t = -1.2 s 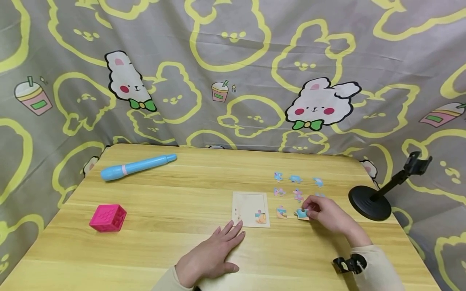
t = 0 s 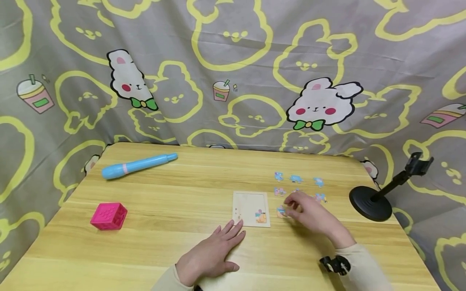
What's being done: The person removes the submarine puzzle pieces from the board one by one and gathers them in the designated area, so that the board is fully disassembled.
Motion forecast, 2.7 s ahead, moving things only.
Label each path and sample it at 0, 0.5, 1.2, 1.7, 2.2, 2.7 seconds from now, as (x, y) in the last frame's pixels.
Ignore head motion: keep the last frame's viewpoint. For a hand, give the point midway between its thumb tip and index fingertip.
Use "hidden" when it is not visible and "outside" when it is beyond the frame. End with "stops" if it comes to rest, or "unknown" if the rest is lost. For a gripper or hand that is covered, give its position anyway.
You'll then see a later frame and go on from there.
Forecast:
orange and blue puzzle piece: (261, 217) (259, 217) (259, 216) (261, 214) (294, 210) hidden
right hand: (286, 210) (259, 220) (259, 220) (263, 212) (295, 204) unknown

